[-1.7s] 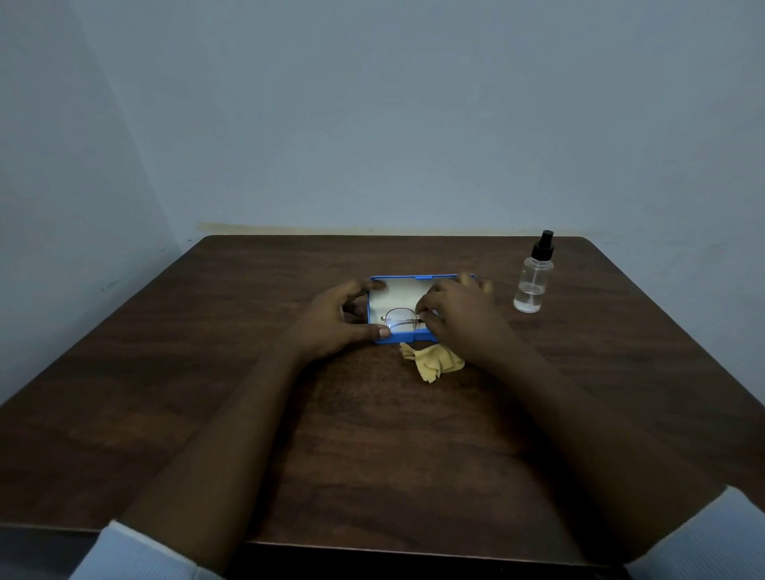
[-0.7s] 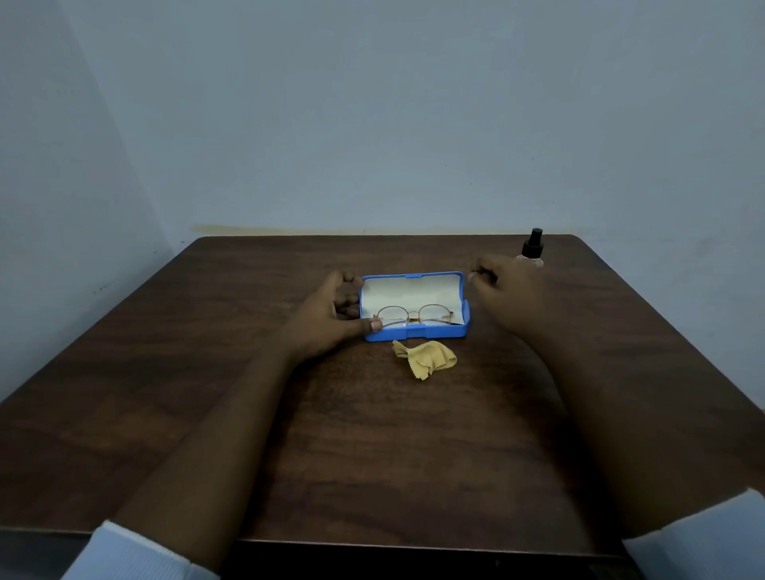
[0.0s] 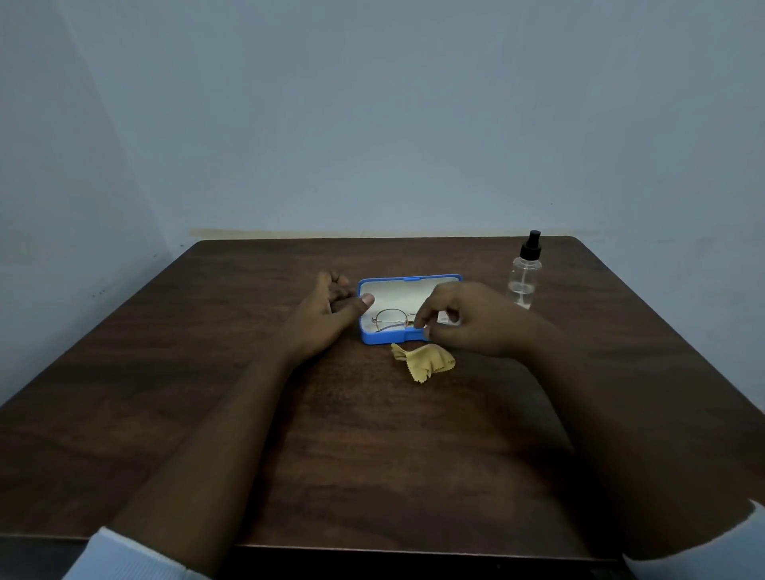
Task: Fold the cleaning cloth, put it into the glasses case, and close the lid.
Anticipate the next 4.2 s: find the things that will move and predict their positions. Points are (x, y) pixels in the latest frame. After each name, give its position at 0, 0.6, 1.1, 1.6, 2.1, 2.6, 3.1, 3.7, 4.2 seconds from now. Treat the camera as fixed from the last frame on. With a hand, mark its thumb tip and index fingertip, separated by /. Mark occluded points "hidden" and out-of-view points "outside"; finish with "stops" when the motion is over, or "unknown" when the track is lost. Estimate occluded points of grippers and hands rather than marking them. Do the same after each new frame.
yellow cleaning cloth: (424, 360) (400, 301) (404, 304) (423, 309) (405, 327) (438, 389) (410, 347) (431, 331) (441, 342)
left hand: (371, 294)/(355, 286) (355, 249)/(381, 275) (382, 285)/(386, 279) (374, 240)/(404, 277) (400, 303)/(400, 294) (439, 349)/(424, 329) (363, 313)/(363, 308) (328, 270)/(339, 265) (362, 278)/(368, 287)
right hand: (427, 328)/(416, 325) (422, 284)/(420, 287) (416, 304)/(406, 283) (440, 269)/(436, 262) (442, 304)/(442, 269) (441, 314)/(465, 281) (476, 316)/(488, 294) (490, 261)/(497, 288) (504, 273)/(497, 296)

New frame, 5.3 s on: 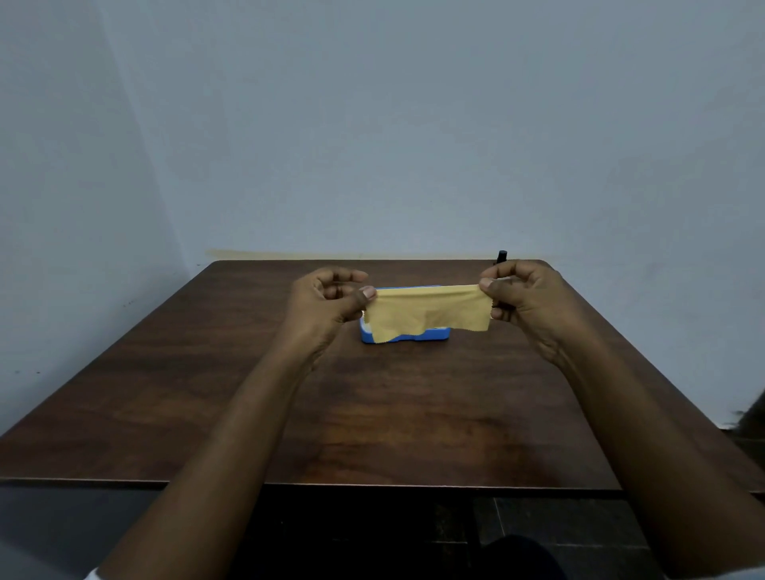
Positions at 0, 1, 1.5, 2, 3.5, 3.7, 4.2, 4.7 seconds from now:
yellow cleaning cloth: (427, 310) (427, 312) (429, 321) (431, 325) (401, 361) (397, 362) (418, 348) (436, 353)
left hand: (369, 294)/(362, 282) (363, 290)/(367, 300) (390, 301)/(394, 305) (384, 319)/(380, 312) (416, 309)/(455, 261) (403, 320)/(443, 249) (372, 285)/(430, 321) (426, 320)/(429, 319)
right hand: (481, 284)/(482, 282) (488, 286)/(487, 297) (475, 293)/(475, 287) (483, 293)/(479, 285) (421, 303)/(401, 301) (399, 321)/(394, 331) (426, 288)/(422, 303) (446, 300)/(421, 313)

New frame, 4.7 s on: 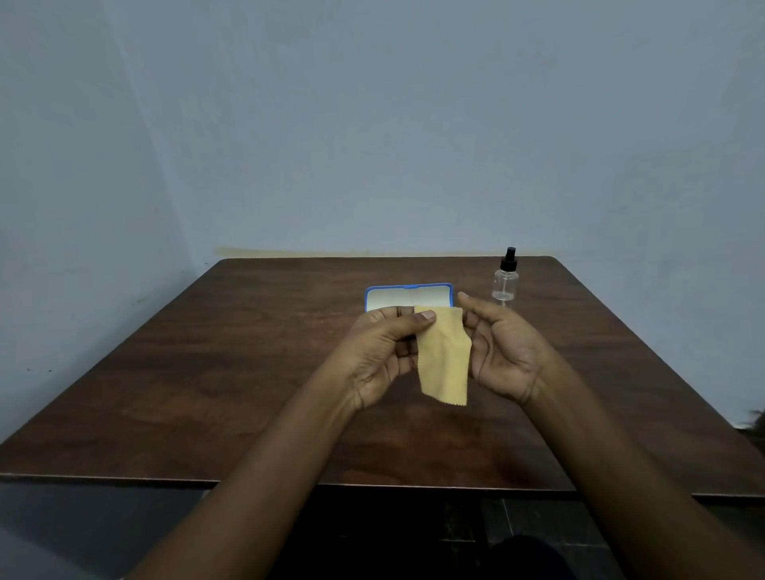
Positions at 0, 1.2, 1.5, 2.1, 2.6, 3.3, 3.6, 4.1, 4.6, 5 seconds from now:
yellow cleaning cloth: (443, 353) (449, 298) (447, 292) (453, 283) (449, 286) (445, 284) (442, 285) (438, 294) (452, 321) (439, 335)
left hand: (433, 320)/(436, 318) (408, 283)/(417, 281) (406, 276)/(413, 261) (403, 265)/(422, 256) (397, 262)/(417, 250) (395, 263)/(415, 256) (408, 267)/(418, 260) (412, 289)/(416, 266) (447, 303)/(441, 278) (440, 310)/(430, 307)
right hand: (454, 299)/(428, 312) (502, 269)/(471, 274) (487, 269)/(472, 252) (501, 263)/(479, 258) (499, 261)/(478, 255) (495, 262)/(475, 256) (474, 263)/(468, 256) (460, 271)/(457, 270) (448, 280)/(437, 269) (460, 288)/(434, 306)

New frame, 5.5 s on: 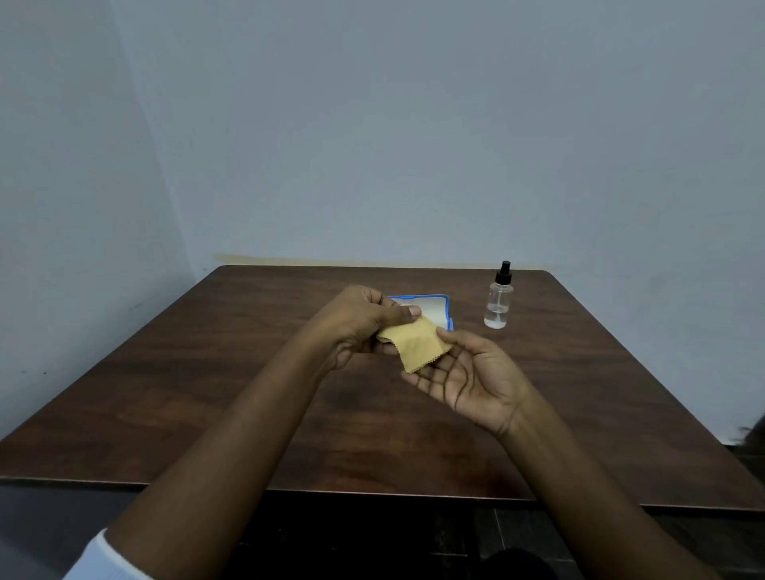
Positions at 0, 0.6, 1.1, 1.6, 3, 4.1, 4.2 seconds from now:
yellow cleaning cloth: (417, 342) (425, 332) (428, 329) (421, 326) (410, 329) (405, 335) (405, 336)
left hand: (419, 314)/(406, 318) (403, 339)/(400, 327) (391, 326)/(398, 319) (394, 321)/(397, 318) (385, 331)/(394, 320) (384, 328)/(389, 318) (382, 329)/(386, 320)
right hand: (431, 334)/(412, 336) (435, 347)/(437, 330) (458, 326)/(449, 295) (460, 325)/(443, 324) (426, 327)/(422, 314) (422, 324)/(424, 331) (420, 324)/(426, 331)

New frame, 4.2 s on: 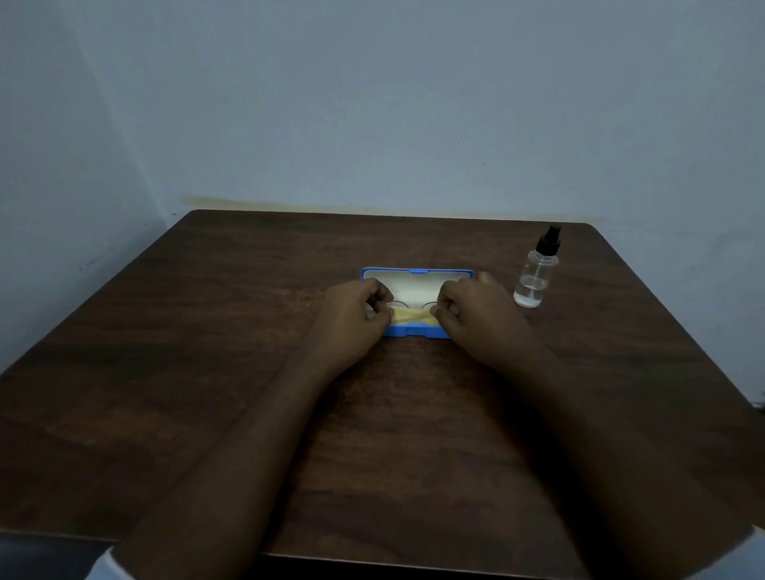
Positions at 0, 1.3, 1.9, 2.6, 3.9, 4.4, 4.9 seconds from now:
yellow cleaning cloth: (414, 317) (415, 315) (415, 293) (415, 308) hidden hidden hidden
blue glasses case: (417, 303) (418, 304) (418, 289) (418, 303) (414, 295) (416, 291) (420, 247)
wire-rimmed glasses: (414, 307) (414, 307) (415, 289) (417, 307) hidden hidden hidden
left hand: (385, 308)/(391, 297) (363, 302)/(366, 303) (363, 292)/(366, 260) (379, 286)/(367, 272) (376, 285)/(366, 281) (375, 288)/(370, 281) (380, 245)/(379, 240)
right hand: (433, 304)/(441, 312) (457, 335)/(461, 280) (460, 311)/(466, 263) (467, 275)/(463, 279) (452, 285)/(461, 287) (459, 283)/(463, 276) (464, 248)/(469, 238)

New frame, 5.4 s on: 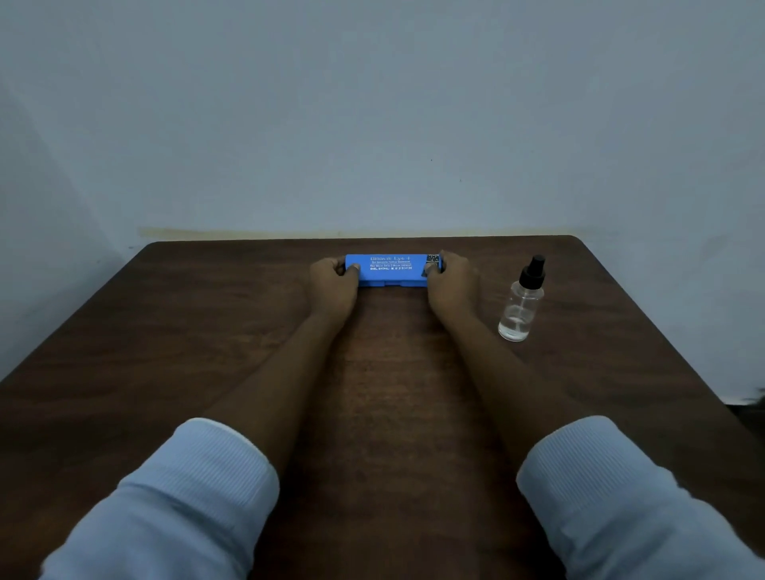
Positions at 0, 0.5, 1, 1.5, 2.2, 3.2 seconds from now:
clear spray bottle with black cap: (522, 301) (522, 301) (521, 299) (521, 297) (479, 251) (473, 250)
left hand: (353, 264)/(351, 267) (349, 266)/(351, 279) (402, 296)/(389, 277) (482, 324)/(467, 295) (439, 322)/(410, 295) (432, 324)/(404, 288)
right hand: (435, 264)/(438, 263) (437, 263)/(441, 266) (508, 275)/(511, 256) (504, 324)/(537, 284) (471, 273)/(481, 260) (475, 292)/(510, 262)

